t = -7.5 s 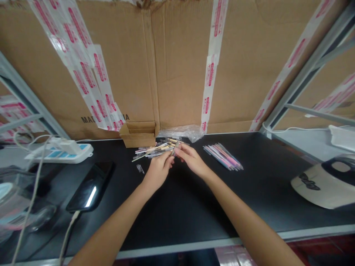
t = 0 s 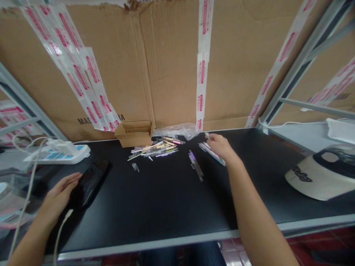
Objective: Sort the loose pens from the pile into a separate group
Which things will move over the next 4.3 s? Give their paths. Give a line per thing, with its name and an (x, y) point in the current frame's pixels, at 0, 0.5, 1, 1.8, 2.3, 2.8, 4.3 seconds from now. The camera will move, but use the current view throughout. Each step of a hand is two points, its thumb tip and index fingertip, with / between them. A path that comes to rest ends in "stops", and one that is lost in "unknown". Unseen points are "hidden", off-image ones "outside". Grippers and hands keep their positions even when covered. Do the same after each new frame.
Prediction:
clear pen with green grip: (213, 144) (204, 151) stops
left hand: (78, 179)/(81, 174) (84, 179)/(82, 174) (89, 176)/(82, 174) (86, 186)/(81, 172) (82, 182)/(80, 173) unknown
right hand: (208, 142)/(205, 142) (202, 150)/(198, 147) stops

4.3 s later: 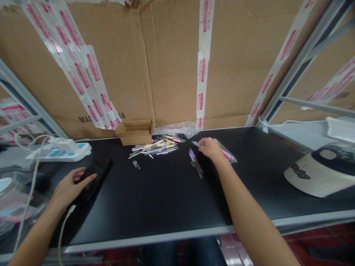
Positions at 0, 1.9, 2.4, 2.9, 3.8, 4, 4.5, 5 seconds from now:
clear pen with green grip: hidden hidden hidden hidden hidden (195, 165) (191, 163) (181, 148)
thin pen refill: hidden hidden (174, 149) (180, 155) (178, 151) (172, 150) stops
left hand: (94, 173)/(84, 170) (82, 173)/(82, 170) (87, 171)/(84, 167) (99, 166)/(99, 160) (179, 150)/(179, 146) (172, 151)/(175, 148) (171, 154)/(173, 149) (173, 149)/(166, 141)
right hand: (201, 149)/(198, 146) (175, 150)/(169, 147) (177, 152)/(170, 148) (174, 148)/(171, 147) (177, 161)/(176, 161) (194, 171)/(189, 170) (192, 171)/(189, 172) (180, 149)/(179, 151)

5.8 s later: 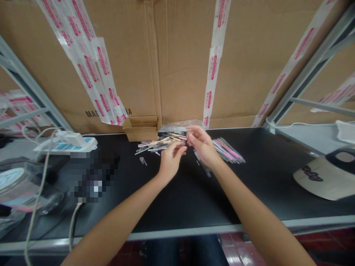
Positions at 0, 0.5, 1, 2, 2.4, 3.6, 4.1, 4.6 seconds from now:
clear pen with green grip: (186, 140) (184, 141) (181, 139) (160, 142) (148, 135) (155, 135) (172, 151) (176, 151)
thin pale green pen refill: hidden hidden hidden hidden hidden hidden (180, 115) (189, 118)
left hand: (185, 147)/(186, 144) (188, 147)/(188, 146) (178, 140)/(178, 139) (160, 128)/(162, 128) (148, 121)/(150, 120) (152, 121)/(157, 119) (177, 137)/(178, 137) (187, 143)/(186, 142)
right hand: (188, 136)/(187, 133) (186, 138)/(182, 139) (190, 139)/(185, 141) (177, 145)/(172, 147) (178, 144)/(173, 147) unknown

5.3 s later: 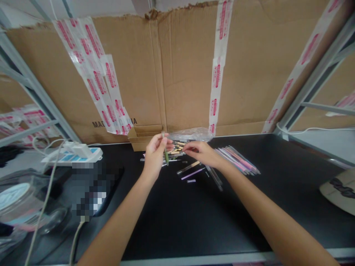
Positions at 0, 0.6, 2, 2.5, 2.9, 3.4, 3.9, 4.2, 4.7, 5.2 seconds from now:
clear pen with green grip: (166, 151) (164, 154) (170, 162) (169, 163) (170, 163) (171, 164) (170, 163) (169, 164) (168, 159) (157, 151)
left hand: (169, 137)/(169, 136) (169, 137)/(168, 135) (182, 151)/(180, 150) (179, 150)/(176, 152) (180, 151)/(177, 153) (180, 151)/(175, 153) (178, 151)/(174, 153) (178, 151)/(174, 153) (179, 152)/(176, 150) (167, 142)/(163, 140)
right hand: (185, 151)/(182, 152) (178, 157)/(173, 159) (179, 154)/(178, 157) (184, 161)/(184, 159) (191, 161)/(183, 161) (184, 150)/(184, 147) (184, 151)/(185, 148) (183, 151)/(184, 149) (180, 155)/(182, 151) (172, 162)/(167, 162)

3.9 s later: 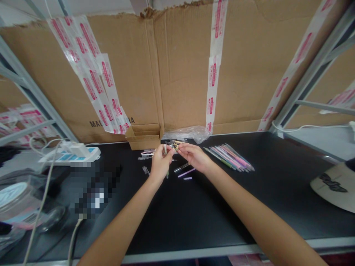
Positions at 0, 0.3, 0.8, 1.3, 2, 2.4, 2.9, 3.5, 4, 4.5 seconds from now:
clear pen with green grip: (166, 162) (166, 162) (165, 157) (153, 150) (150, 148) (152, 149) (156, 150) (157, 151) (161, 151) (165, 151)
left hand: (175, 149)/(171, 151) (174, 149)/(171, 151) (175, 151)/(173, 148) (163, 141)/(160, 139) (160, 140)/(157, 138) (163, 142)/(160, 140) (167, 145)/(164, 143) (169, 145)/(164, 143) (171, 147)/(171, 146) (171, 149)/(173, 150)
right hand: (180, 149)/(181, 147) (180, 150)/(181, 147) (176, 154)/(178, 150) (169, 161)/(165, 161) (163, 163)/(162, 163) (171, 158)/(169, 159) (174, 151)/(173, 146) (172, 150)/(175, 149) (172, 154)/(173, 151) (171, 155)/(173, 153)

